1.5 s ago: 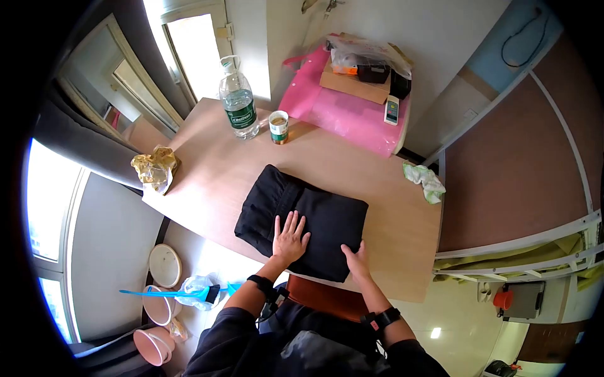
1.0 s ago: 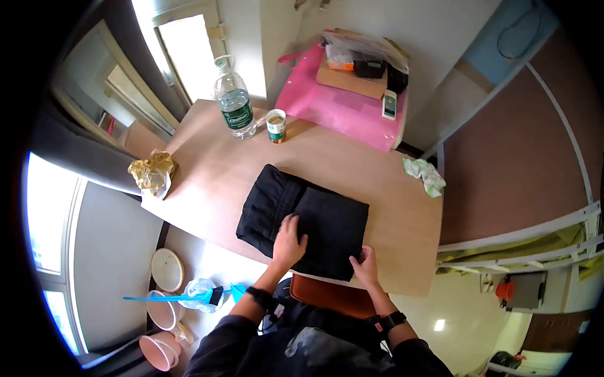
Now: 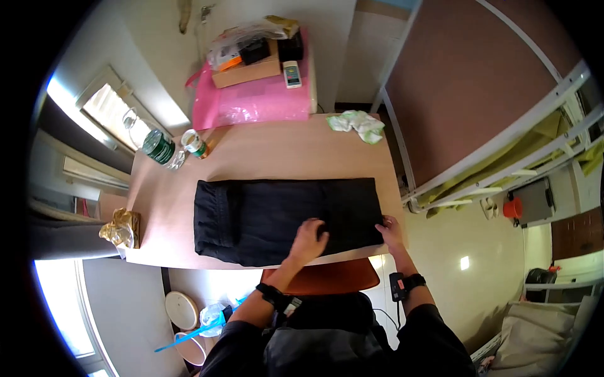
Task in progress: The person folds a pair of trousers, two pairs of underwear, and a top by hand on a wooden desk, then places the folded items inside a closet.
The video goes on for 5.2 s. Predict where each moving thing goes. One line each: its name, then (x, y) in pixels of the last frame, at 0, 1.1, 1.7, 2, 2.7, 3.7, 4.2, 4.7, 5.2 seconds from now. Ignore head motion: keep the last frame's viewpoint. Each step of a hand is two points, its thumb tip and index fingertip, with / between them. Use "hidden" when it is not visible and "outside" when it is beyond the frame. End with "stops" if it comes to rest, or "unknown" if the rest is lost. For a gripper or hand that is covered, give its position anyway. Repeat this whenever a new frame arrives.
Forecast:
black trousers: (286, 221) (286, 219) (306, 219) (276, 220) (282, 223) (257, 226) (251, 225) (248, 227) (269, 225)
left hand: (327, 233)/(323, 221) (246, 221)/(221, 204) (255, 227)/(243, 212) (175, 225)/(175, 216) (236, 217)/(230, 203) (210, 216)/(204, 217) (206, 218)/(198, 212) (190, 225)/(180, 218) (229, 230)/(224, 217)
right hand: (375, 223)/(381, 212) (347, 240)/(346, 216) (380, 238)/(380, 218) (384, 238)/(388, 214) (387, 222)/(393, 220) (334, 247)/(323, 228) (336, 253)/(323, 234) (329, 254)/(313, 235) (341, 249)/(337, 228)

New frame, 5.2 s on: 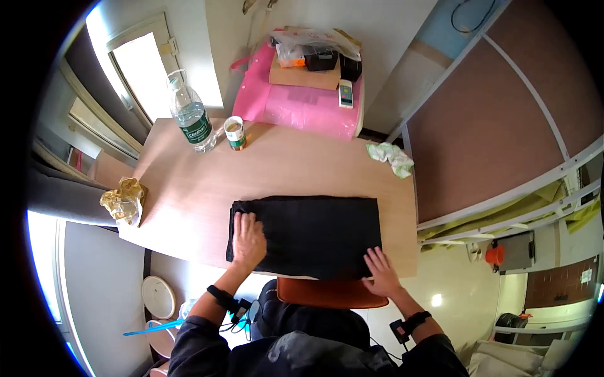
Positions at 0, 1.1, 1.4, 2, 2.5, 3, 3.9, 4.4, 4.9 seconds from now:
black trousers: (307, 236) (307, 233) (309, 233) (321, 228) (301, 224) (272, 224) (259, 225) stops
left hand: (264, 234)/(260, 219) (263, 210)/(258, 194) (273, 242)/(267, 223) (269, 227)/(265, 208) (312, 216)/(311, 213) (245, 221)/(244, 208) (243, 211)/(237, 194) (240, 207)/(234, 190) (243, 220)/(237, 203)
right hand: (367, 269)/(368, 249) (358, 211)/(371, 197) (338, 252)/(345, 235) (380, 243)/(396, 239) (323, 250)/(329, 238) (281, 270)/(284, 241) (271, 220)/(273, 199) (262, 194)/(267, 176) (289, 256)/(290, 236)

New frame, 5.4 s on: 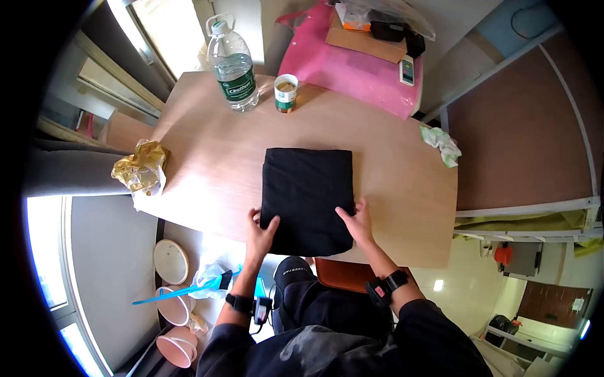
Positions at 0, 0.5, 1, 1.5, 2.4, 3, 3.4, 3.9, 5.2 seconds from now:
black trousers: (307, 201) (346, 254) (419, 376) outside (197, 376) outside outside outside outside
left hand: (277, 218)/(256, 206) (318, 269)/(316, 256) (415, 360)/(415, 349) outside outside/(216, 371) outside outside outside unknown
right hand: (336, 209)/(355, 197) (382, 279)/(377, 266) outside outside (188, 363)/(188, 358) outside outside outside (180, 369)/(180, 366)

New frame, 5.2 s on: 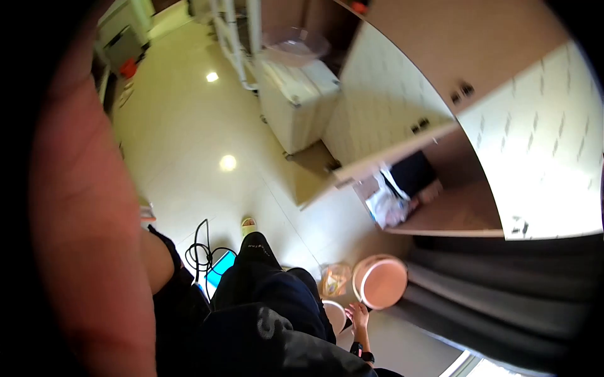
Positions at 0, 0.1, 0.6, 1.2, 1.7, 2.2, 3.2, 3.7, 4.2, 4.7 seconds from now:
blue underwear with black waistband: hidden hidden (248, 14) (248, 14) (248, 14) (248, 14) (247, 13) (248, 9) (234, 9) (161, 25)
bundle of pink and grey clothes: hidden hidden (235, 15) (235, 15) (235, 15) (235, 15) (234, 21) (236, 19) (228, 19) (158, 29)
right hand: (355, 301)/(354, 300) (350, 284)/(350, 283) (275, 201)/(276, 200) (209, 63)/(212, 63) (208, 56)/(210, 60) (182, 61)/(179, 64) (153, 44)/(151, 44) (150, 43)/(149, 43) (150, 46)/(150, 47) (128, 62)/(130, 63)

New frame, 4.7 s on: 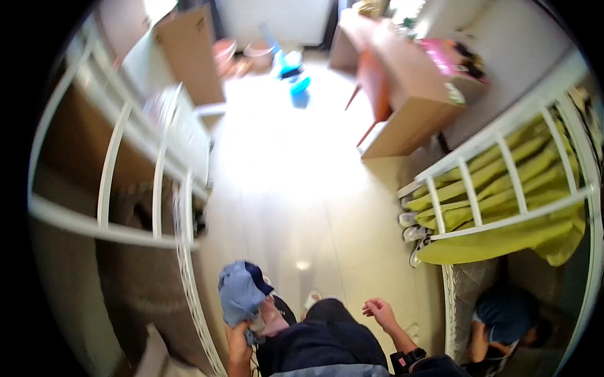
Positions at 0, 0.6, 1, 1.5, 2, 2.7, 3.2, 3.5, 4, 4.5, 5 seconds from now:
blue underwear with black waistband: (243, 290) (335, 95) (392, 38) (422, 39) (418, 47) (428, 40) (427, 35) (433, 32) (430, 29) (435, 21) (436, 22)
bundle of pink and grey clothes: (270, 319) (347, 112) (401, 47) (419, 38) (411, 33) (429, 18) stops
left hand: (245, 321)/(238, 306) (330, 112)/(325, 111) (392, 42)/(389, 42) (417, 37)/(416, 36) (408, 54)/(415, 50) (424, 37)/(428, 43) (423, 34)/(423, 37) (420, 38)/(424, 35) (416, 28)/(421, 29) (423, 15)/(427, 18) (420, 16)/(426, 20)
right hand: (368, 301)/(365, 302) (398, 196)/(395, 196) (417, 141)/(413, 141) (429, 93)/(426, 94) (414, 86)/(412, 87) (428, 58)/(433, 65) (431, 40)/(440, 44) (436, 38)/(442, 42) (446, 41)/(449, 40) (449, 45)/(453, 46) (461, 48)/(463, 51)

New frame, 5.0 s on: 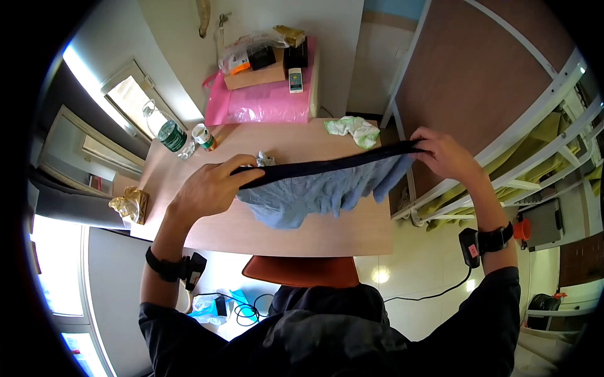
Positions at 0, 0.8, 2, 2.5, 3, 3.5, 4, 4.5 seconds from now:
blue underwear with black waistband: (323, 184) (326, 182) (318, 164) (329, 193) (326, 207) (324, 208) (317, 208) (316, 215)
left hand: (232, 183)/(260, 177) (237, 177)/(249, 171) (239, 147)/(234, 142) (303, 158)/(294, 164) (329, 184)/(320, 185) (324, 185)/(324, 177) (298, 198)/(306, 185) (276, 194)/(278, 184)
right hand: (413, 154)/(415, 150) (401, 147)/(402, 141) (406, 125)/(413, 121) (358, 163)/(361, 168) (337, 178)/(336, 183) (349, 197)/(351, 174) (339, 213)/(338, 189) (343, 215)/(358, 198)

